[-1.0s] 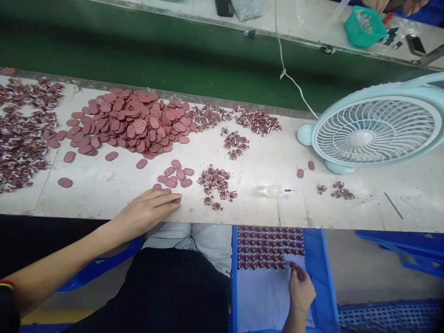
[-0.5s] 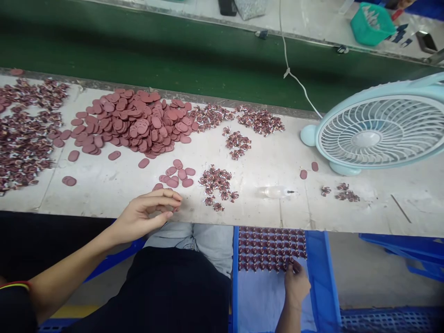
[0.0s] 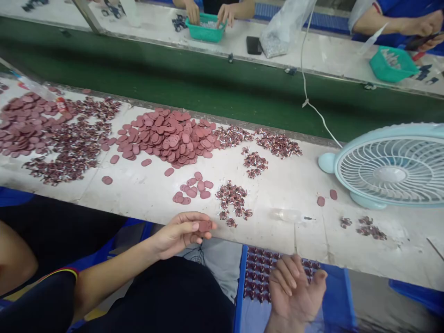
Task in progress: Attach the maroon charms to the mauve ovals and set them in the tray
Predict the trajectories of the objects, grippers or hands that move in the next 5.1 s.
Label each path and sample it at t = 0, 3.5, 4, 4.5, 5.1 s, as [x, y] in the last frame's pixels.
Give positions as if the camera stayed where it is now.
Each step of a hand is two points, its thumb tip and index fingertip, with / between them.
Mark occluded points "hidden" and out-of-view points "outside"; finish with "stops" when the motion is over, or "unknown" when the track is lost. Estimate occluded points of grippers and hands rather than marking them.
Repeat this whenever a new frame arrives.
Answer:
mauve oval: [203, 226] [208, 226] [199, 217] [212, 234] [213, 236]
maroon charm: hidden hidden [245, 213] [236, 221] [221, 235]
left hand: [201, 225]/[208, 221] [206, 229]/[214, 221] [196, 217]/[204, 212] [209, 239]/[217, 230] [208, 248]/[217, 232]
right hand: [313, 264]/[293, 257] [292, 227]/[283, 212] [246, 223]/[244, 210] unknown

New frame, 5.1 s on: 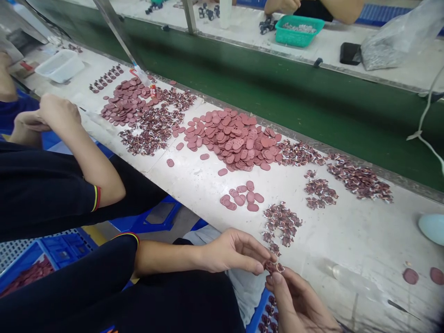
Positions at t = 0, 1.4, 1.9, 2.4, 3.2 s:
mauve oval: [271, 266] [274, 268] outside outside hidden
maroon charm: [275, 266] [278, 266] outside outside hidden
left hand: [265, 278]/[270, 260] [272, 280]/[268, 272] [250, 213]/[254, 214] [251, 212]/[261, 217] [253, 233]/[259, 231]

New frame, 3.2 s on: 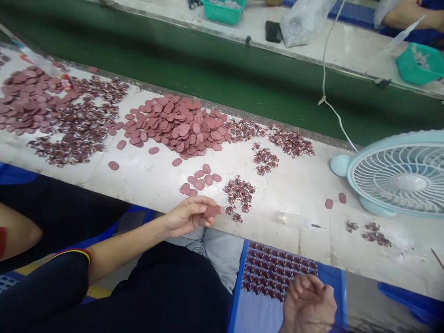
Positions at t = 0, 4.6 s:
mauve oval: [210, 212] [225, 233]
left hand: [207, 209]/[216, 206] [218, 239]/[221, 235]

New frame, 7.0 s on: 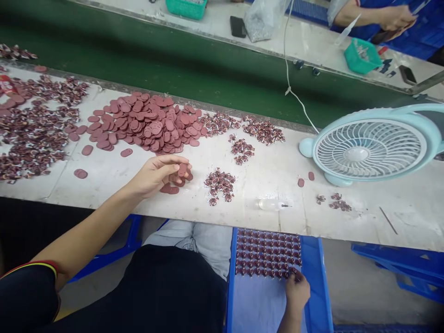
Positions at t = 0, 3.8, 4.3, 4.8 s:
mauve oval: [183, 170] [209, 218] [205, 213] [188, 200]
left hand: [182, 167]/[187, 164] [204, 219]/[213, 210] [200, 216]/[207, 207] [183, 200]/[190, 197]

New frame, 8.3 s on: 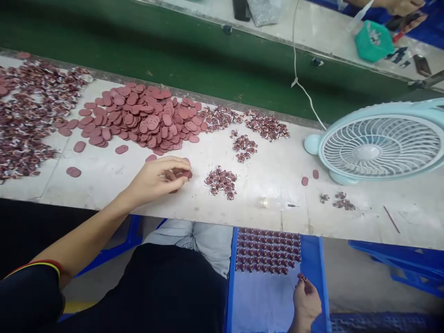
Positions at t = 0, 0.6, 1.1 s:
mauve oval: [306, 285] [301, 271] hidden
maroon charm: [302, 279] [299, 269] hidden
mauve oval: [185, 174] [177, 184] [182, 192]
left hand: [187, 179]/[193, 173] [180, 190]/[184, 180] [180, 195]/[185, 189]
right hand: [302, 271]/[301, 278] [301, 263]/[300, 271] [312, 253]/[305, 258]

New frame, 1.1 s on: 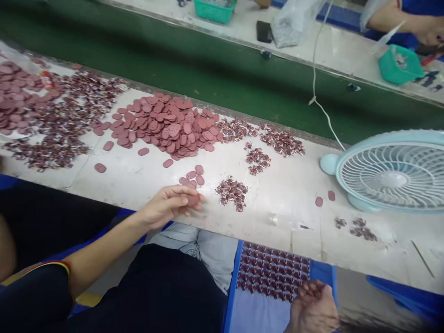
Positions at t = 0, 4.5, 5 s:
mauve oval: [194, 199] [216, 228] [221, 229]
left hand: [192, 202]/[196, 196] [206, 230]/[211, 230] [200, 221]/[208, 219]
right hand: [323, 281]/[313, 285] [218, 237]/[223, 225] unknown

